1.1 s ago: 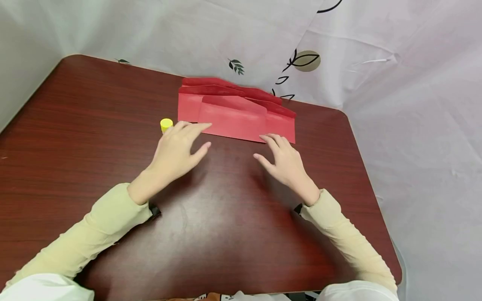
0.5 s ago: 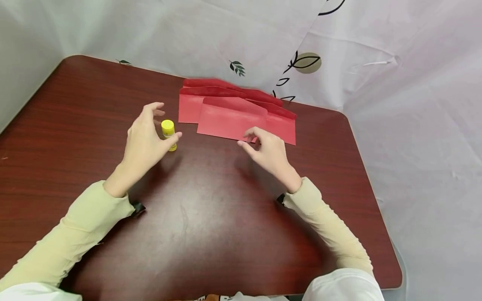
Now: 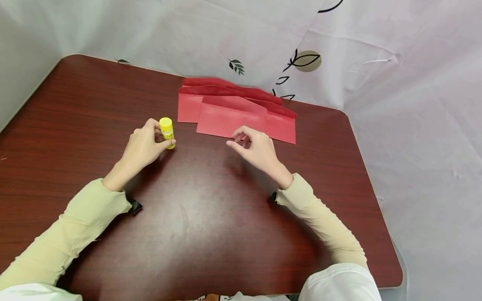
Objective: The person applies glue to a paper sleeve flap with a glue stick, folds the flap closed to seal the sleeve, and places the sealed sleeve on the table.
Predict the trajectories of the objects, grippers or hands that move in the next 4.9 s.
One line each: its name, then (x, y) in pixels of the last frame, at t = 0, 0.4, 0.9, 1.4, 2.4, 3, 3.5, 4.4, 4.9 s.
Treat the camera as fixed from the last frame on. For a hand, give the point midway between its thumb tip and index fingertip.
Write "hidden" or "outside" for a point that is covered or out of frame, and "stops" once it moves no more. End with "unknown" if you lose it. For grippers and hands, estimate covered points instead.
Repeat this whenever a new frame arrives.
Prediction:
yellow glue stick: (169, 137) (186, 133) (205, 141) (217, 145) (222, 147) (227, 147) (227, 154) (229, 170) (207, 151)
yellow glue stick cap: (166, 125) (194, 120) (224, 137) (235, 143) (241, 144) (247, 143) (250, 146) (257, 162) (278, 143)
left hand: (161, 136) (182, 132) (202, 141) (212, 147) (217, 147) (224, 151) (224, 157) (225, 177) (204, 155)
right hand: (227, 140) (223, 133) (219, 137) (228, 146) (229, 145) (237, 143) (243, 144) (250, 160) (273, 138)

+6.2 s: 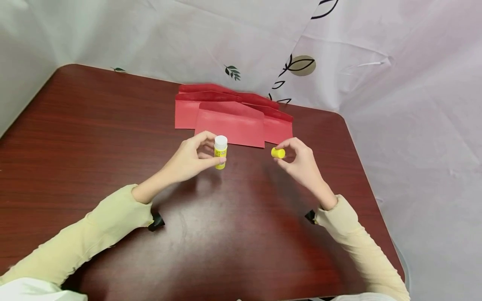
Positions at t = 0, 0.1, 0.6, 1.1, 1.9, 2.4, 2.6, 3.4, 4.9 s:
yellow glue stick: (221, 154) (221, 154) (223, 155) (227, 156) (235, 142) (237, 143) (236, 146) (230, 138) (234, 139)
yellow glue stick cap: (278, 153) (282, 157) (300, 169) stops
left hand: (218, 152) (219, 154) (220, 156) (223, 155) (230, 141) (232, 143) (231, 145) (225, 138) (231, 139)
right hand: (274, 155) (279, 158) (296, 170) (291, 160) (241, 157) (243, 160) (243, 160) (239, 148) (239, 153)

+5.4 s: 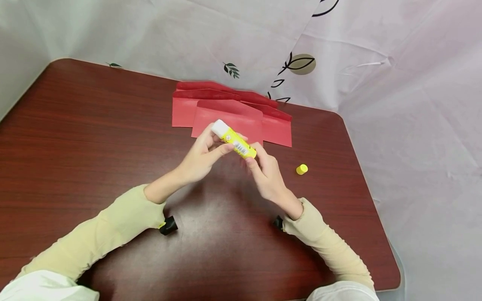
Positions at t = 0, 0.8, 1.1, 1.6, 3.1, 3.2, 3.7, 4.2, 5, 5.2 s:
yellow glue stick: (234, 140) (243, 134) (253, 133) (251, 148) (252, 156) (254, 155) (260, 156) (263, 160) stops
red paper envelope: (230, 123) (230, 123) (230, 123) (230, 123) (228, 124) (228, 126) (228, 151) (229, 169) (231, 175) (231, 175)
left hand: (231, 139) (227, 133) (205, 114) (195, 97) (189, 99) (189, 101) (190, 124) (189, 145) (194, 150) (207, 166)
right hand: (240, 157) (250, 138) (261, 135) (258, 144) (257, 150) (258, 149) (264, 152) (268, 154) (271, 151) (270, 148)

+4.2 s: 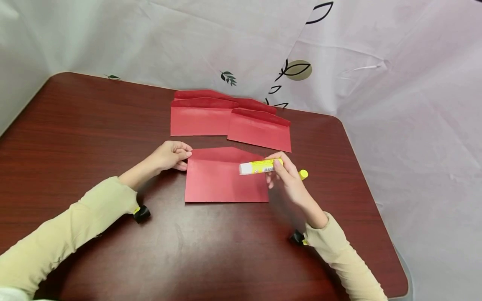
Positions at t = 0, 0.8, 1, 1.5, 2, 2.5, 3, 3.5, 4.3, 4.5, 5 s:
yellow glue stick: (261, 167) (266, 168) (264, 166) (264, 161) (269, 165) (270, 164) (262, 166) (245, 164) (211, 163) (204, 163) (195, 162)
left hand: (187, 154) (193, 159) (206, 175) (215, 214) stops
right hand: (266, 161) (269, 158) (268, 155) (261, 157) (263, 164) (263, 164) (255, 166) (238, 166) (202, 166) (195, 165) (186, 165)

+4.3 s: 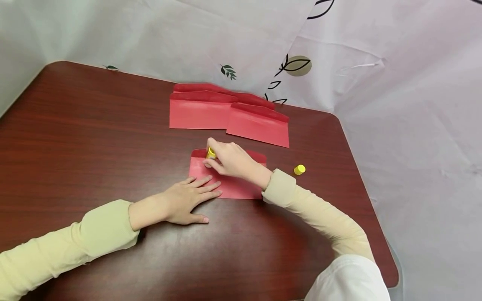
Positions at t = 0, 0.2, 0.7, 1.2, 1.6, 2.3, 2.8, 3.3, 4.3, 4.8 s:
yellow glue stick: (211, 156) (204, 155) (195, 154) (202, 155) (219, 156) (252, 159) (267, 161) (269, 161) (241, 157) (244, 159)
right hand: (202, 158) (195, 157) (186, 157) (193, 157) (210, 158) (244, 161) (261, 161) (262, 161) (233, 158) (239, 162)

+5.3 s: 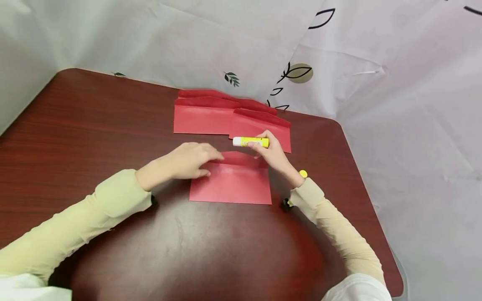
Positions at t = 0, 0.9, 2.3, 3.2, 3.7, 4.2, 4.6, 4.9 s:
yellow glue stick: (251, 142) (247, 146) (237, 160) (240, 163) (249, 163) (255, 163) stops
right hand: (248, 142) (246, 144) (235, 161) (238, 164) (248, 164) (254, 164) stops

